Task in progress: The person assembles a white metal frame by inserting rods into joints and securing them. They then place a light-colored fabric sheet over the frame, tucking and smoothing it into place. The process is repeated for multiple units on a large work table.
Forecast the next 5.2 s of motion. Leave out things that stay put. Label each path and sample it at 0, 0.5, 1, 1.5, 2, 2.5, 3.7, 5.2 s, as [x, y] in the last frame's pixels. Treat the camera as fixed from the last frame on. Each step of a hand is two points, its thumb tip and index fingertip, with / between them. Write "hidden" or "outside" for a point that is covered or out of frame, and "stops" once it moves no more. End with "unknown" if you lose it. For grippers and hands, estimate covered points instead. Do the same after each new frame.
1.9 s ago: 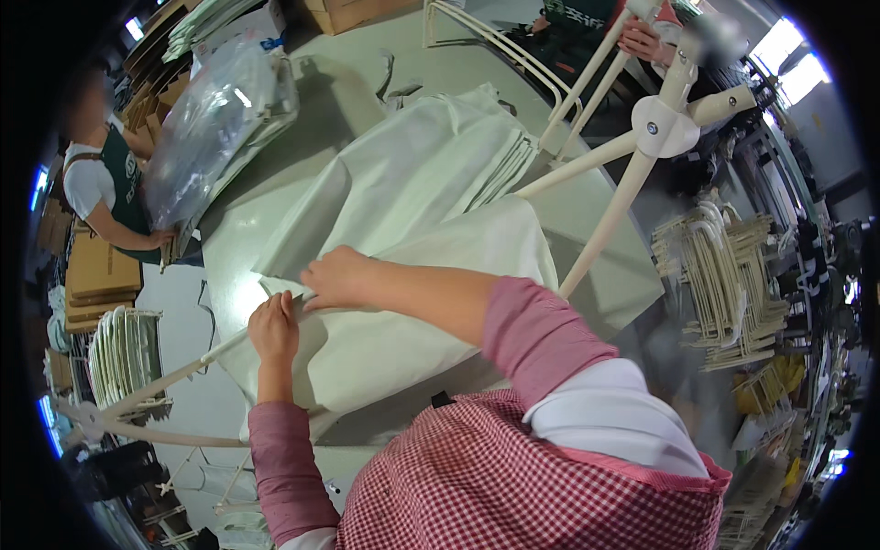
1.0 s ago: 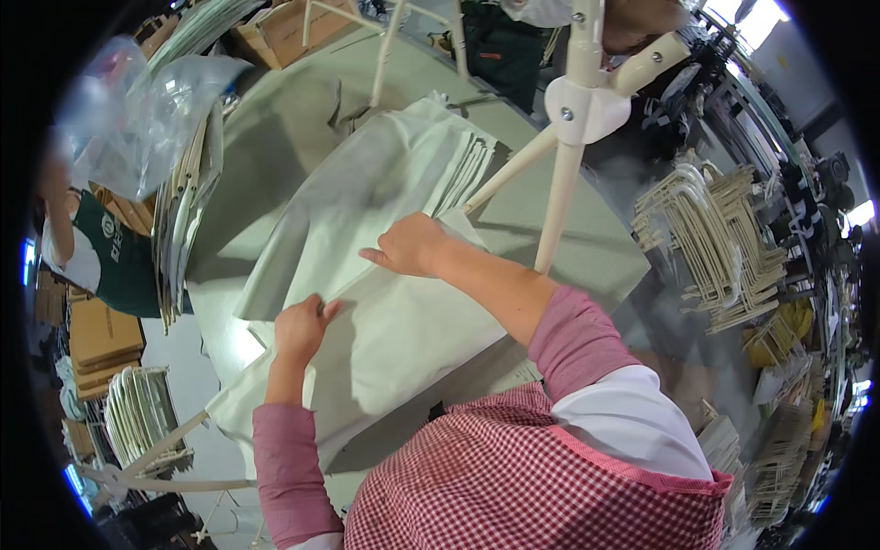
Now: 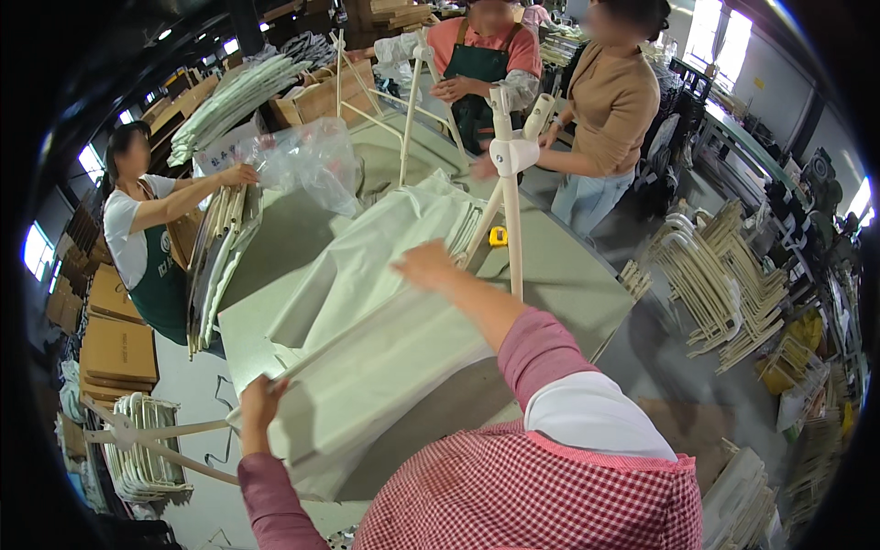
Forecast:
white metal folding frame: [360, 323] [354, 333] [358, 327] [366, 319] [371, 317] [385, 309] [354, 310] [345, 290]
pale green fabric sheet: [382, 368] [384, 368] [375, 380] [377, 368] [379, 381] [395, 385] [378, 374] [362, 369]
left hand: [289, 377]/[277, 383] [287, 386]/[268, 383] [328, 511]/[333, 508] [344, 426]/[350, 416] [339, 451]/[344, 442] [338, 452]/[341, 443] [352, 459]/[347, 432] [347, 465]/[348, 449]
right hand: [383, 276]/[404, 274] [419, 296]/[423, 275] [539, 288]/[530, 289] [479, 281]/[472, 295] [453, 251]/[449, 269] [452, 254]/[452, 260] [531, 309]/[514, 323] [361, 284]/[356, 282]

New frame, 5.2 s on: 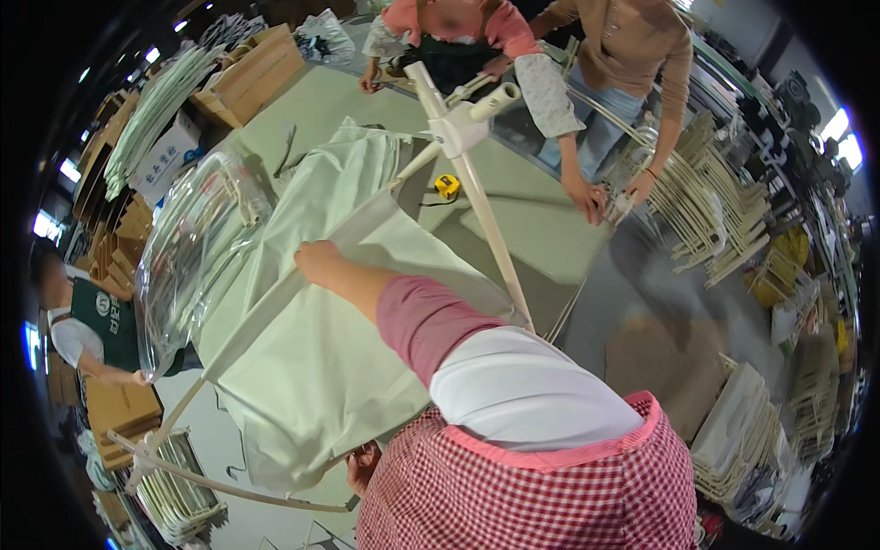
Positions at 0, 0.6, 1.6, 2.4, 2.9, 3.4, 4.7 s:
white metal folding frame: [296, 278] [278, 285] [288, 275] [301, 272] [257, 320] [248, 331] [282, 282]
pale green fabric sheet: [337, 351] [327, 340] [318, 331] [324, 330] [292, 367] [285, 379] [313, 336]
left hand: [344, 459]/[342, 441] [322, 456]/[327, 449] [302, 435]/[299, 435] [294, 442]/[296, 446] [305, 458]/[292, 455] [306, 474]/[301, 470] [321, 412]/[317, 390]
right hand: [310, 266]/[306, 264] [405, 390]/[378, 374] [337, 423]/[320, 409] [328, 430]/[324, 421] [362, 386]/[342, 381] [367, 351]/[342, 356] [406, 336]/[383, 333]

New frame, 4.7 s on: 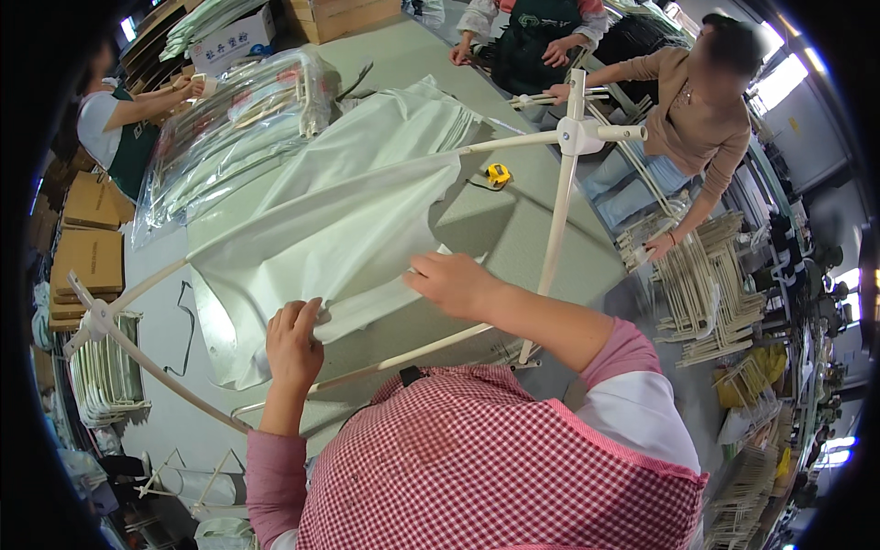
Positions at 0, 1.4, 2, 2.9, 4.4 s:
white metal folding frame: [330, 188] [297, 206] [289, 209] [273, 223] [337, 199]
pale green fabric sheet: [337, 254] [330, 300] [324, 299] [313, 298] [371, 281]
left hand: [310, 335]/[316, 310] [305, 423]/[304, 418] [290, 404]/[289, 395] [258, 396]/[254, 388] [362, 351]/[361, 348]
right hand: [429, 289]/[408, 277] [445, 352]/[427, 348] [451, 365]/[434, 357] [325, 368]/[318, 367] [435, 336]/[437, 332]

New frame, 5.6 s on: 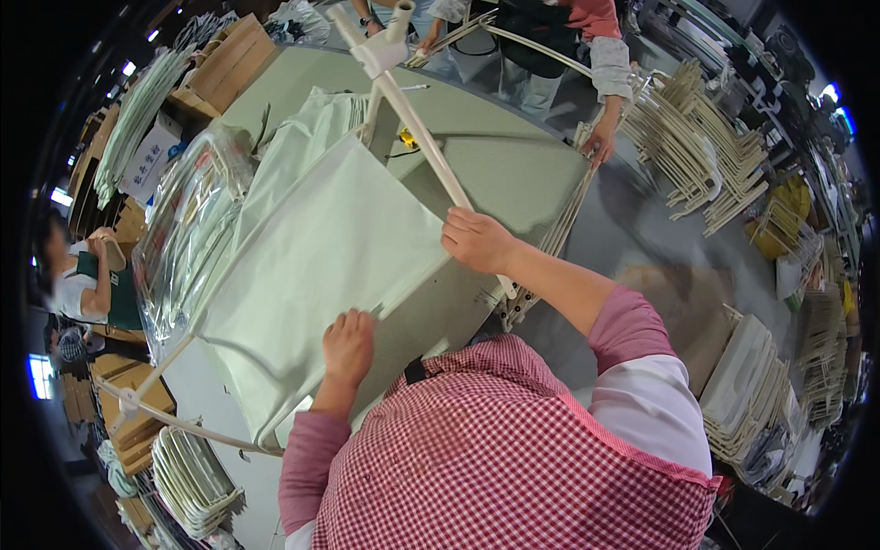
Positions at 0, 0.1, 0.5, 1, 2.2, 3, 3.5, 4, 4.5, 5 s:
white metal folding frame: [275, 216] [275, 214] [265, 223] [267, 218] [251, 421] [259, 505] [291, 459] [318, 423] hidden hidden
pale green fabric sheet: [319, 268] [323, 266] [315, 278] [321, 271] [259, 405] [260, 490] [290, 445] [317, 411] hidden hidden
left hand: [365, 327]/[364, 325] [357, 341]/[356, 340] [272, 421]/[272, 422] [276, 427]/[272, 424] [271, 447]/[224, 434] [299, 529]/[296, 537] [296, 460]/[292, 465] [325, 435]/[327, 439] [263, 426]/[261, 419] [447, 329]/[419, 293]
right hand: [449, 251]/[445, 245] [420, 283]/[412, 275] [411, 299]/[409, 298] [428, 210]/[422, 187] [238, 54]/[220, 8] [251, 327]/[247, 317] [315, 423]/[287, 408] [314, 430]/[291, 413] outside/[259, 544] [571, 243]/[577, 246]

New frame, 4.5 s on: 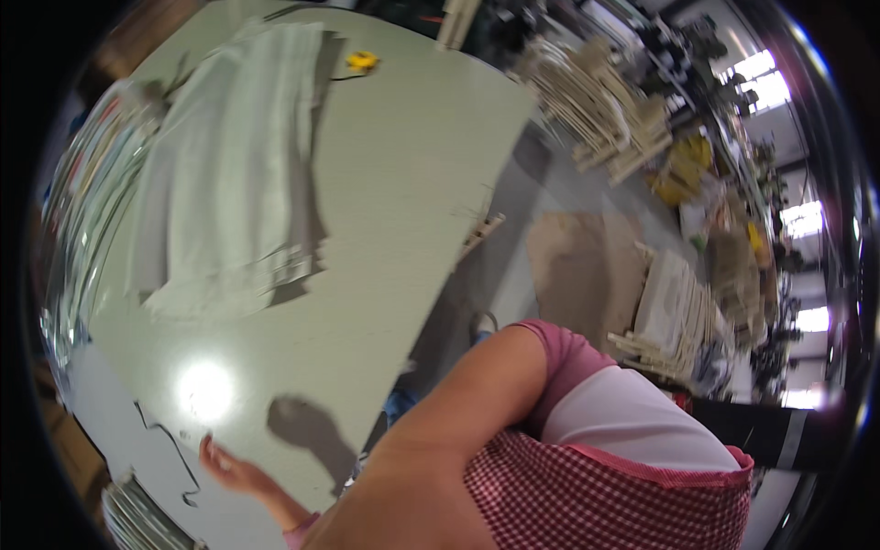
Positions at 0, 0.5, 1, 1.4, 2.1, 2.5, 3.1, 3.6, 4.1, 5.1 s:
white metal folding frame: hidden [507, 160] [492, 187] [498, 181] [606, 216] [644, 280] [587, 367] [548, 424] [541, 415] [571, 408]
left hand: [209, 446]/[203, 437] [422, 257]/[388, 217] [409, 256]/[374, 231] [407, 256]/[377, 230] [409, 239]/[388, 219] [515, 167]/[468, 163] [452, 491]/[425, 496] [492, 542]/[479, 546] [486, 545]/outside [428, 542]/[421, 534]
right hand: outside [512, 178]/[515, 182] [481, 200]/[481, 208] [489, 193]/[489, 198] [615, 261]/[620, 262] [681, 332]/[686, 327] [634, 336]/[633, 330] [588, 366]/[583, 356] [561, 268]/[563, 251] [583, 293]/[578, 277]

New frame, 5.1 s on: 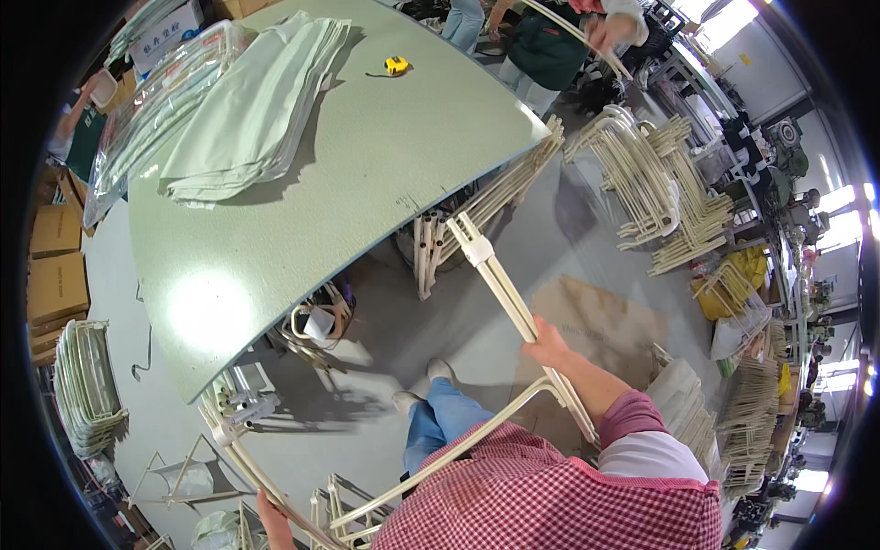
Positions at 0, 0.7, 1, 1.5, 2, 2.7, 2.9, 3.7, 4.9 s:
white metal folding frame: [447, 454] [408, 477] [396, 471] [415, 452] [423, 448] [430, 454] [433, 468] [505, 517] [416, 454]
left hand: [258, 489]/[264, 484] [226, 417]/[221, 425] [216, 407]/[205, 405] [209, 411]/[193, 405] [204, 411]/[189, 407] [190, 441]/[190, 442] [196, 497]/[198, 497] outside [213, 416]/[193, 409]
right hand: [527, 346]/[531, 329] [525, 357]/[519, 337] [521, 338]/[517, 316] [501, 338]/[508, 317] [495, 342]/[504, 323] [538, 314]/[518, 321] [642, 288]/[609, 285] [742, 295]/[731, 282] [435, 264]/[450, 244]

